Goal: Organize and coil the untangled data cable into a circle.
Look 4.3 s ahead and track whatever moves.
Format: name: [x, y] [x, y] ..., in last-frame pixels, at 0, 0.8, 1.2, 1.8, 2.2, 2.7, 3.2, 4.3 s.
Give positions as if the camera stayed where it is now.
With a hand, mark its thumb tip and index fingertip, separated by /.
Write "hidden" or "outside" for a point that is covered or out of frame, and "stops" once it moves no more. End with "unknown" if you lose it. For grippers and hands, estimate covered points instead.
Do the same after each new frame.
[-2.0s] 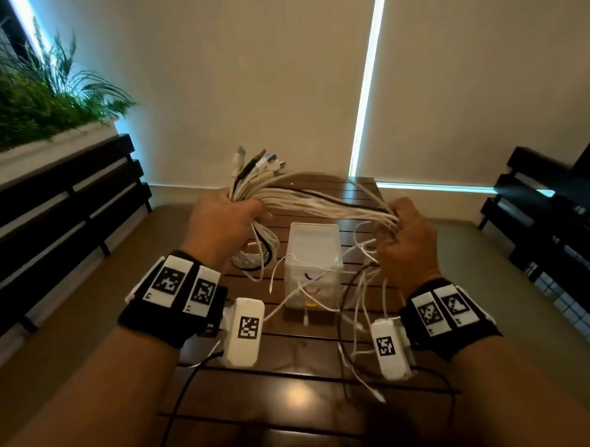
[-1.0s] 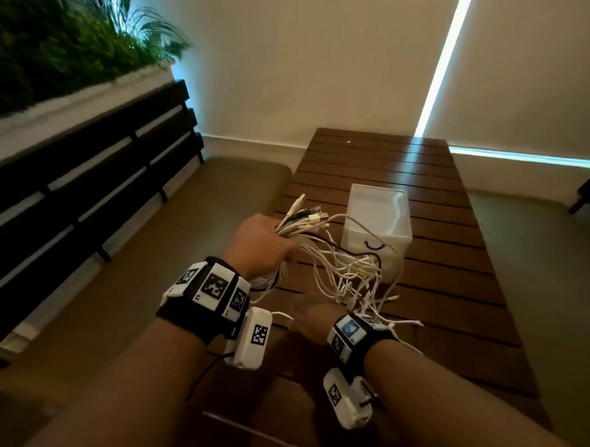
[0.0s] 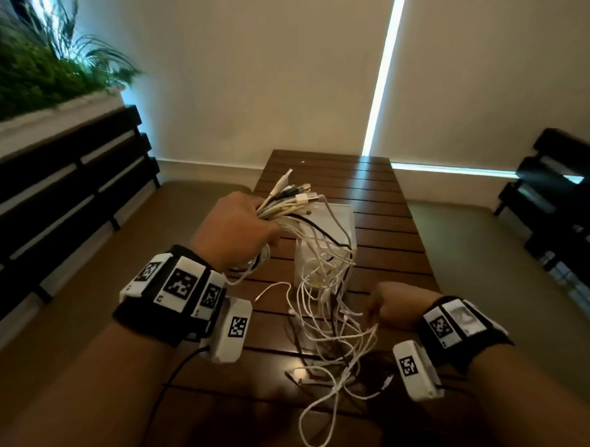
bundle of white and black data cables: [315, 267] [294, 227] [276, 255] [309, 257] [318, 216] [307, 201] [291, 196] [294, 194]
left hand: [279, 233]/[279, 236] [256, 215]/[253, 220] [253, 238]/[234, 234] [314, 294]/[306, 290] [291, 225]/[288, 225] [282, 204]/[275, 203] [255, 180]/[249, 173] [253, 182]/[243, 175]
right hand: [380, 321]/[368, 327] [320, 273]/[325, 273] [330, 280]/[328, 274] [305, 284]/[294, 273] [319, 278]/[314, 259] [341, 275]/[335, 248] [337, 286]/[330, 283] [342, 263]/[349, 265]

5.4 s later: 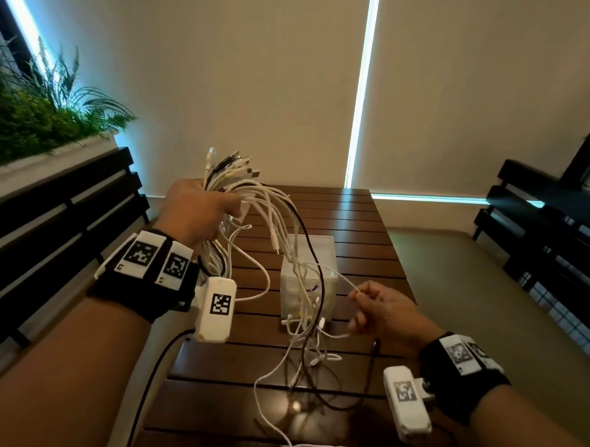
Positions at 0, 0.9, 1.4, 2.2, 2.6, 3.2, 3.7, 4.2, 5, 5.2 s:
bundle of white and black data cables: [277, 230] [278, 247] [288, 242] [267, 295] [289, 277] [284, 273] [261, 230] [265, 219] [288, 281] [273, 290]
left hand: [240, 209]/[229, 206] [249, 220]/[241, 222] [261, 237]/[253, 239] [240, 320]/[226, 308] [295, 324]/[290, 302] [263, 272]/[254, 277] [216, 223]/[211, 225] [213, 212]/[207, 213] [284, 287]/[280, 277] [234, 232]/[225, 236]
right hand: [355, 294]/[350, 298] [354, 358]/[343, 314] [282, 263]/[281, 266] [308, 315]/[312, 310] [284, 323]/[281, 317] [300, 303]/[306, 303] [328, 296]/[335, 297] [341, 300]/[344, 307] [299, 293]/[295, 292] [350, 309]/[350, 317]

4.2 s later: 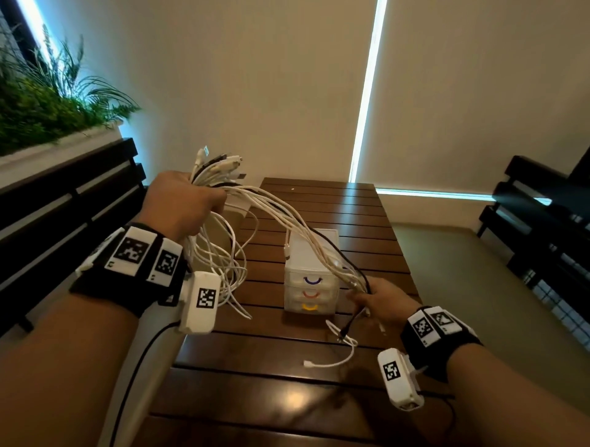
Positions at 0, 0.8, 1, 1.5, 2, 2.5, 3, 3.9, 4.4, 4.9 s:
bundle of white and black data cables: [272, 210] [294, 272] [278, 281] [285, 305] [281, 300] [293, 330] [324, 353] [340, 375] [305, 359] [307, 352]
left hand: [220, 202]/[214, 203] [290, 278]/[286, 268] [241, 222]/[232, 226] [295, 217]/[286, 239] [271, 219]/[267, 241] [283, 253]/[279, 281] [331, 301]/[328, 324] [358, 327]/[359, 318] [326, 295]/[321, 301] [331, 296]/[332, 287]
right hand: [346, 293]/[349, 299] [304, 284]/[301, 284] [354, 302]/[354, 309] [290, 326]/[290, 249] [279, 316]/[285, 314] [303, 277]/[306, 215] [279, 263]/[288, 270] [284, 277]/[298, 287] [306, 210]/[271, 226] [303, 219]/[261, 230]

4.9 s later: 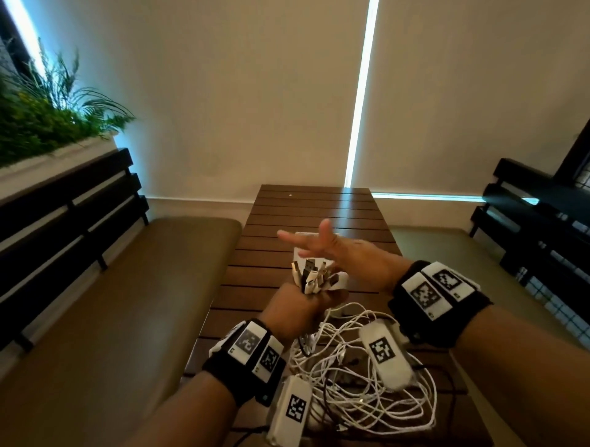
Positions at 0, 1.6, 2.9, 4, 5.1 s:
bundle of white and black data cables: [327, 350] [339, 365] [309, 318] [317, 321] [322, 303]
left hand: [346, 295]/[348, 286] [350, 297]/[335, 285] [289, 240]/[268, 273] [335, 337]/[336, 320] [332, 273]/[327, 281]
right hand: [323, 222]/[279, 234] [286, 272]/[277, 286] [318, 328]/[325, 328] [331, 319]/[330, 310] [322, 314]/[339, 318]

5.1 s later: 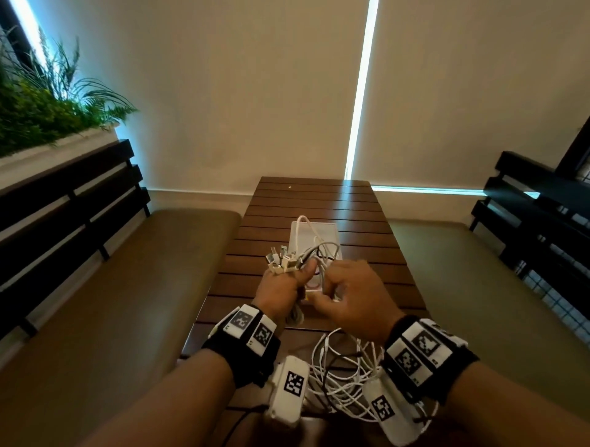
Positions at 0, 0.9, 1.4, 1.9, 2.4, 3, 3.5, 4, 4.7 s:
bundle of white and black data cables: [312, 286] [320, 282] [330, 265] [344, 298] [344, 265] [339, 259] [347, 280] [337, 262] [337, 267]
left hand: [321, 257]/[318, 266] [328, 264]/[335, 276] [334, 259]/[337, 277] [333, 245]/[324, 247] [327, 195]/[321, 206] [322, 178]/[313, 207] [347, 192]/[329, 205] [323, 194]/[316, 199] [316, 200]/[311, 206]
right hand: [311, 296]/[327, 300] [292, 330]/[287, 318] [290, 301]/[285, 282] [324, 244]/[314, 214] [319, 198]/[315, 195] [320, 203]/[318, 216] [324, 216]/[314, 229] [313, 229]/[319, 212] [312, 228]/[325, 226]

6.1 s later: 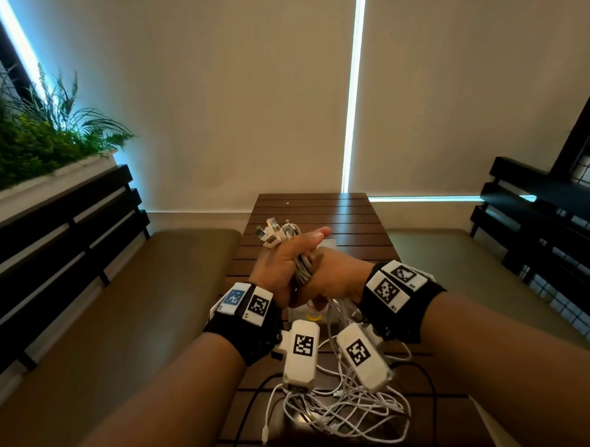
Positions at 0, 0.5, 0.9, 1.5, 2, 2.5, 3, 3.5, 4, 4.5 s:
bundle of white and black data cables: [309, 277] [313, 272] [281, 241] [311, 272] [305, 282] [308, 285] [318, 290] [310, 292] [322, 290] [326, 291]
left hand: [323, 234]/[326, 231] [328, 239]/[327, 242] [313, 223]/[313, 247] [276, 211]/[285, 239] [281, 207]/[277, 242] [284, 210]/[280, 245] [323, 259]/[300, 259] [321, 254]/[300, 258] [359, 281]/[347, 280] [345, 302]/[342, 283]
right hand: [294, 302]/[292, 294] [302, 280]/[296, 279] [304, 262]/[305, 267] [312, 302]/[321, 292] [315, 259]/[329, 298] [317, 296]/[330, 302] [339, 278]/[337, 264] [327, 281]/[334, 269] [333, 277]/[328, 253] [339, 279]/[340, 254]

